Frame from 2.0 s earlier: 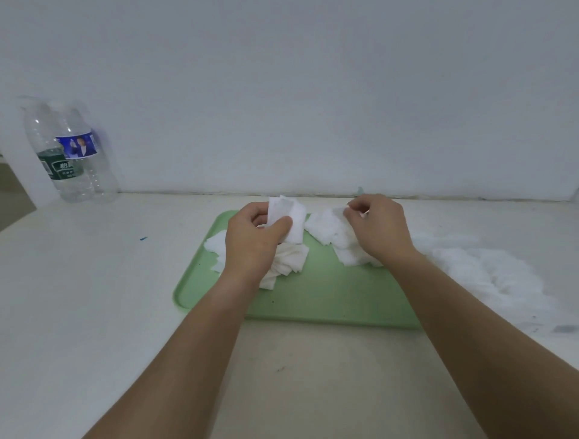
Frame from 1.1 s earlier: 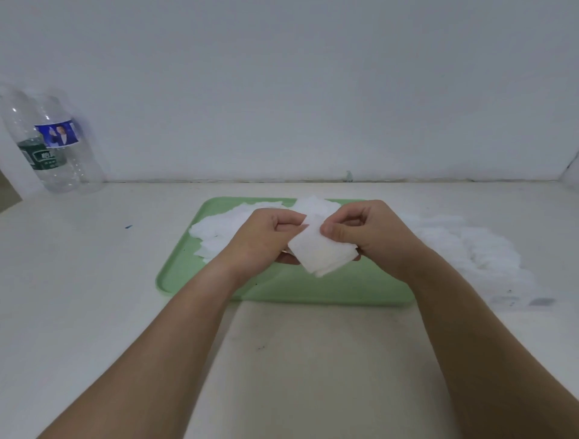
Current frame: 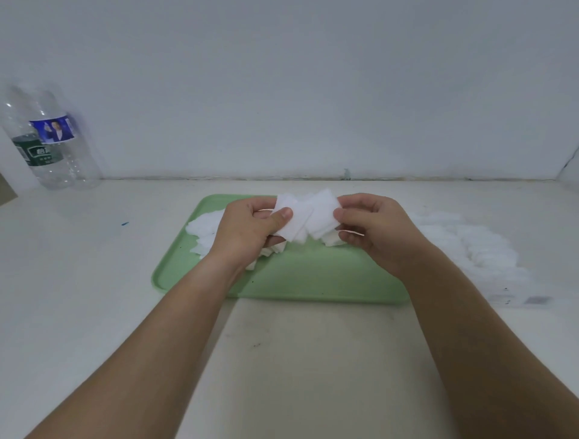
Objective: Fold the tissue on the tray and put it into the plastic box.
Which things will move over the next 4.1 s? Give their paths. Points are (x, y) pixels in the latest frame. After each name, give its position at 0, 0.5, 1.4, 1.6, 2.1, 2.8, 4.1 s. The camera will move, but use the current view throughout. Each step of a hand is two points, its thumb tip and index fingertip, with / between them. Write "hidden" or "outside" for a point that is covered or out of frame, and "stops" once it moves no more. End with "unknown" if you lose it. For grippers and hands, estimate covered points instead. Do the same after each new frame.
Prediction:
stack of white tissues: (299, 216) (302, 220) (264, 194) (259, 193) (262, 195) (289, 205) (204, 197)
left hand: (288, 209)/(286, 204) (292, 222)/(298, 210) (261, 192)/(253, 184) (255, 191)/(250, 185) (258, 192)/(251, 186) (298, 213)/(296, 198) (197, 197)/(194, 187)
right hand: (335, 214)/(334, 207) (323, 213)/(323, 206) (345, 194)/(336, 195) (322, 200)/(321, 194) (313, 197)/(311, 189) (316, 206)/(319, 200) (278, 222)/(273, 220)

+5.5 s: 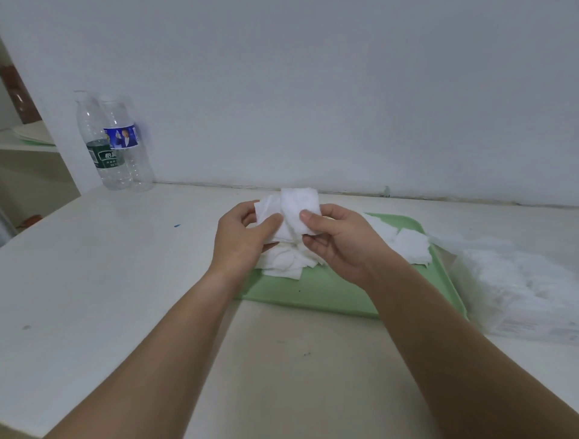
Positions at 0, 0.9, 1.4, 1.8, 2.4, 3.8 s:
stack of white tissues: (271, 215) (287, 216) (289, 219) (306, 240) (421, 251) outside
left hand: (282, 216)/(274, 206) (287, 217)/(282, 215) (293, 208)/(300, 210) (304, 214)/(325, 219) (439, 206)/(460, 238) outside/(539, 248)
right hand: (301, 215)/(303, 211) (292, 213)/(292, 220) (293, 217)/(294, 217) (309, 229)/(315, 216) (435, 243)/(445, 212) outside

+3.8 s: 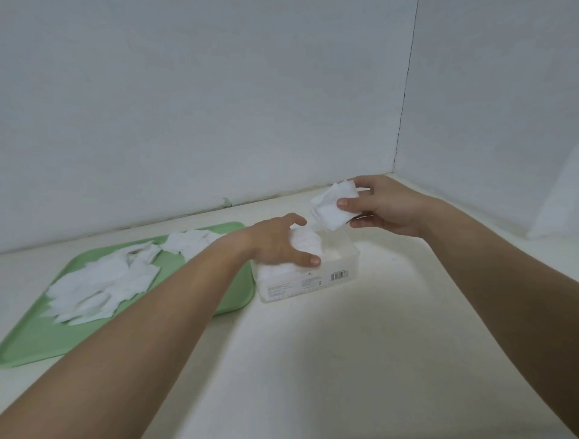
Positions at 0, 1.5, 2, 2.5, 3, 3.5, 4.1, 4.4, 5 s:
stack of white tissues: (333, 205) (323, 239) (318, 231) (312, 240) (312, 245) (305, 245) (304, 252) (294, 255) hidden
left hand: (318, 264)/(304, 222) (311, 259)/(317, 223) (306, 256)/(300, 243) (300, 246)/(307, 230) (308, 255)/(308, 236) (301, 260)/(310, 230) (301, 264)/(310, 238) (291, 255)/(307, 246) (156, 247)/(160, 242)
right hand: (337, 204)/(333, 194) (342, 243)/(326, 238) (323, 225)/(309, 223) (316, 237)/(308, 233) (317, 254)/(316, 242) (301, 261)/(327, 242) (311, 256)/(302, 251) (300, 262)/(296, 257) (205, 238)/(195, 246)

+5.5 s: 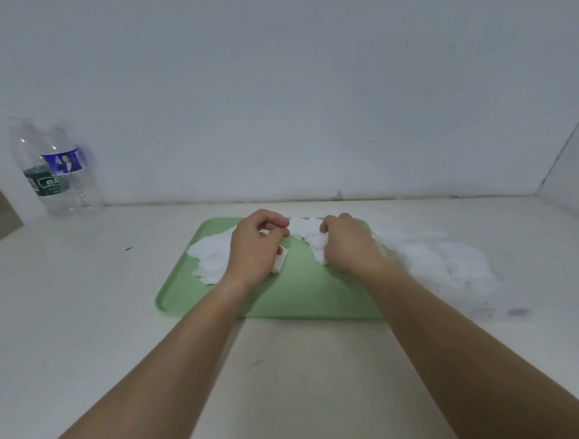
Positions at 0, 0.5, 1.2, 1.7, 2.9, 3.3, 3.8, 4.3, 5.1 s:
stack of white tissues: (317, 235) (317, 225) (289, 237) (265, 229) (280, 238) (306, 245) (301, 248) (254, 219) (260, 221)
left hand: (278, 232)/(286, 227) (271, 233)/(280, 225) (291, 239)/(286, 225) (262, 229)/(263, 223) (285, 241)/(288, 233) (295, 251)/(309, 239) (301, 246)/(299, 238) (251, 219)/(248, 215) (258, 221)/(255, 217)
right hand: (331, 248)/(324, 231) (327, 225)/(322, 226) (310, 238)/(307, 225) (346, 255)/(316, 243) (320, 239)/(315, 225) (317, 246)/(323, 233) (318, 242)/(324, 238) (325, 220)/(317, 213) (313, 213)/(314, 194)

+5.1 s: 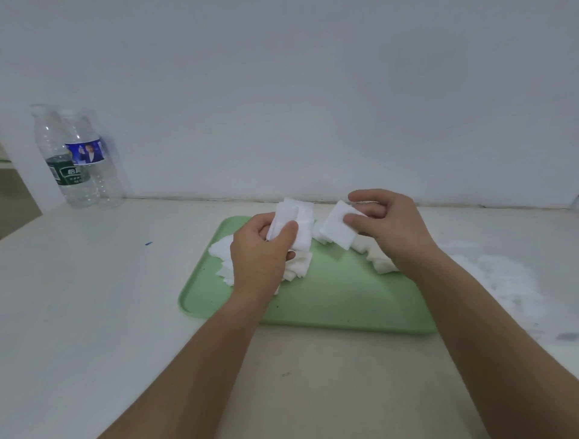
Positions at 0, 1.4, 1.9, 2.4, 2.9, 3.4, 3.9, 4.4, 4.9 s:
stack of white tissues: (293, 224) (277, 218) (281, 220) (309, 232) (334, 234) (342, 238) (537, 231) outside (563, 282)
left hand: (290, 224)/(287, 218) (273, 215)/(273, 214) (278, 217)/(278, 215) (308, 231)/(304, 225) (315, 230)/(321, 229) (342, 247)/(335, 231) (393, 262)/(396, 253) (576, 311)/(545, 259) (540, 300)/(527, 270)
right hand: (347, 217)/(349, 197) (328, 223)/(329, 218) (330, 228)/(336, 225) (343, 237)/(337, 234) (333, 240)/(333, 241) (334, 249)/(338, 216) (514, 228)/(509, 214) (569, 257)/(568, 243) (547, 278)/(538, 271)

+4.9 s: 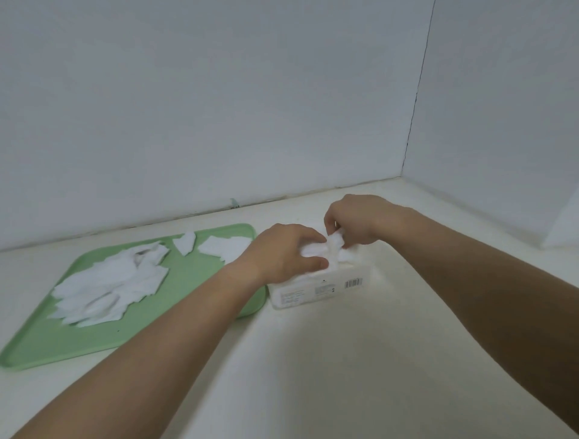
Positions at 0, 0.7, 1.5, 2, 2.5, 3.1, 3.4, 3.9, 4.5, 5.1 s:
white tissue square: (185, 243) (185, 243) (185, 243) (162, 230) (154, 260) (157, 266) (162, 259) (126, 256) (128, 255) (155, 263)
white tissue square: hidden hidden hidden hidden hidden hidden hidden (215, 248) (171, 222) (165, 265)
left hand: (326, 261)/(325, 239) (310, 242)/(309, 226) (115, 243)/(124, 235) (100, 248)/(102, 235) (151, 255)/(145, 253) (149, 253)/(146, 248) (163, 262)/(158, 246) (125, 258)/(136, 254) (125, 255)/(129, 247) (152, 256)/(160, 253)
right hand: (343, 241)/(334, 237) (339, 209)/(327, 217) (200, 236)/(194, 235) (172, 236)/(173, 224) (155, 272)/(157, 241) (154, 271)/(167, 262) (161, 266)/(167, 269) (209, 240)/(213, 234) (153, 219)/(170, 219) (170, 264)/(169, 260)

